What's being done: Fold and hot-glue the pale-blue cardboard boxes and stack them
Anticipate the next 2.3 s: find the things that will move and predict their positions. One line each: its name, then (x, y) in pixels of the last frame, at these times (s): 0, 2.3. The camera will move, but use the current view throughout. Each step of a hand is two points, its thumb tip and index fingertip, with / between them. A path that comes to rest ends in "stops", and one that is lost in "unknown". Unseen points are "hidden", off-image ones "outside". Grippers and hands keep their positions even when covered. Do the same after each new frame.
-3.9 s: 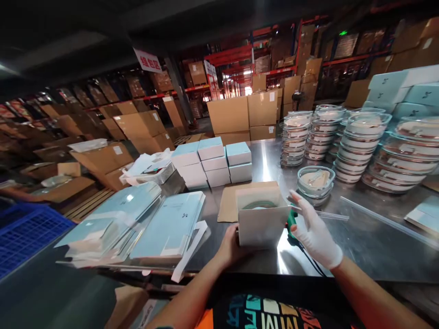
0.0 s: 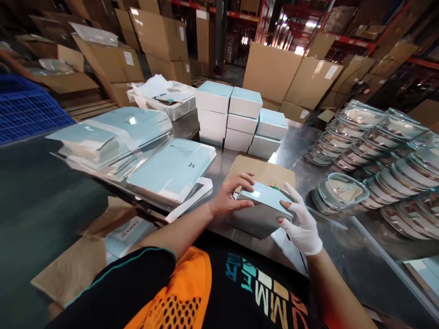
pale-blue cardboard box: (262, 208) (282, 122)
left hand: (255, 208)/(252, 191) (210, 107)/(206, 106)
right hand: (277, 216)/(279, 204) (273, 144)/(277, 140)

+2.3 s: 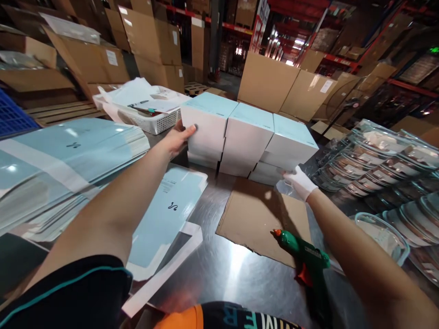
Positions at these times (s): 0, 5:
pale-blue cardboard box: (165, 212) (262, 302)
green hot glue gun: (305, 256) (314, 277)
block of stacked pale-blue boxes: (237, 143) (249, 157)
left hand: (200, 124)/(195, 121) outside/(233, 281)
right hand: (279, 171)/(284, 165) (336, 313)/(326, 264)

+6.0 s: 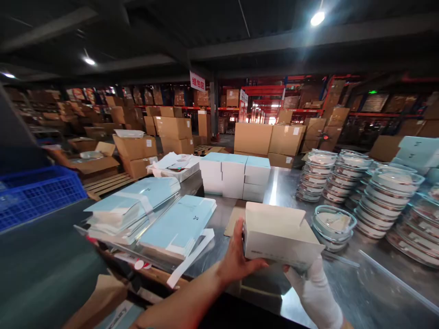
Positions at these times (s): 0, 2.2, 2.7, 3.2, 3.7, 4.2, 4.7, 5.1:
pale-blue cardboard box: (280, 242) (276, 234) (271, 257) (280, 264) (278, 263) (262, 221) (257, 238) (263, 243)
green hot glue gun: hidden (295, 248) (308, 239) (309, 242) (311, 246) (313, 250) stops
round glass lidded container: (333, 222) (333, 222) (333, 222) (333, 222) (333, 222) (333, 222) (337, 223) (350, 224)
left hand: (265, 267)/(239, 213) (277, 241)/(267, 226) (263, 229)/(255, 219) (270, 238)/(266, 226) (262, 244)/(266, 240) (241, 224)/(231, 195) (246, 259)/(231, 234) (246, 263)/(234, 236)
right hand: (285, 259)/(293, 233) (287, 254)/(292, 264) (298, 231)/(294, 241) (300, 227)/(291, 212) (296, 260)/(290, 251) (305, 230)/(301, 209) (340, 227)/(334, 224) (386, 228)/(373, 222)

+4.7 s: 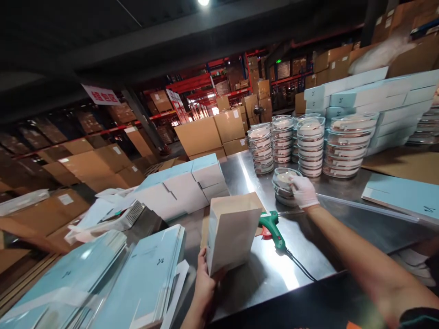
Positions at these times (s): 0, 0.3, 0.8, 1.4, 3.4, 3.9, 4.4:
pale-blue cardboard box: (232, 233) (238, 234) (250, 251) (238, 253) (227, 252) (228, 247) (234, 246)
green hot glue gun: (272, 226) (272, 226) (272, 226) (272, 226) (269, 212) (265, 210) (266, 217)
round glass lidded container: (287, 180) (280, 186) (244, 239) hidden hidden hidden hidden
left hand: (226, 262)/(207, 245) (228, 266)/(211, 245) (245, 285)/(235, 258) (214, 254)/(217, 241) (214, 242)/(213, 234) (213, 237)/(212, 230) (217, 243)/(220, 231)
right hand: (289, 182)/(286, 182) (304, 177)/(297, 174) (263, 237)/(263, 198) (250, 230)/(250, 217) (264, 225)/(267, 227) (264, 212)/(264, 220) unknown

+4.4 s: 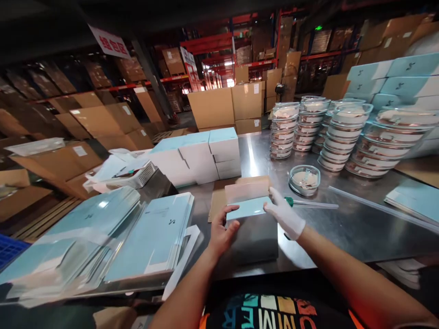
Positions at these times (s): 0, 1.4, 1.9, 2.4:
pale-blue cardboard box: (251, 227) (261, 244) (258, 244) (254, 238)
left hand: (236, 220)/(236, 209) (241, 248)/(255, 240) (238, 249)/(254, 240) (245, 261)/(233, 228)

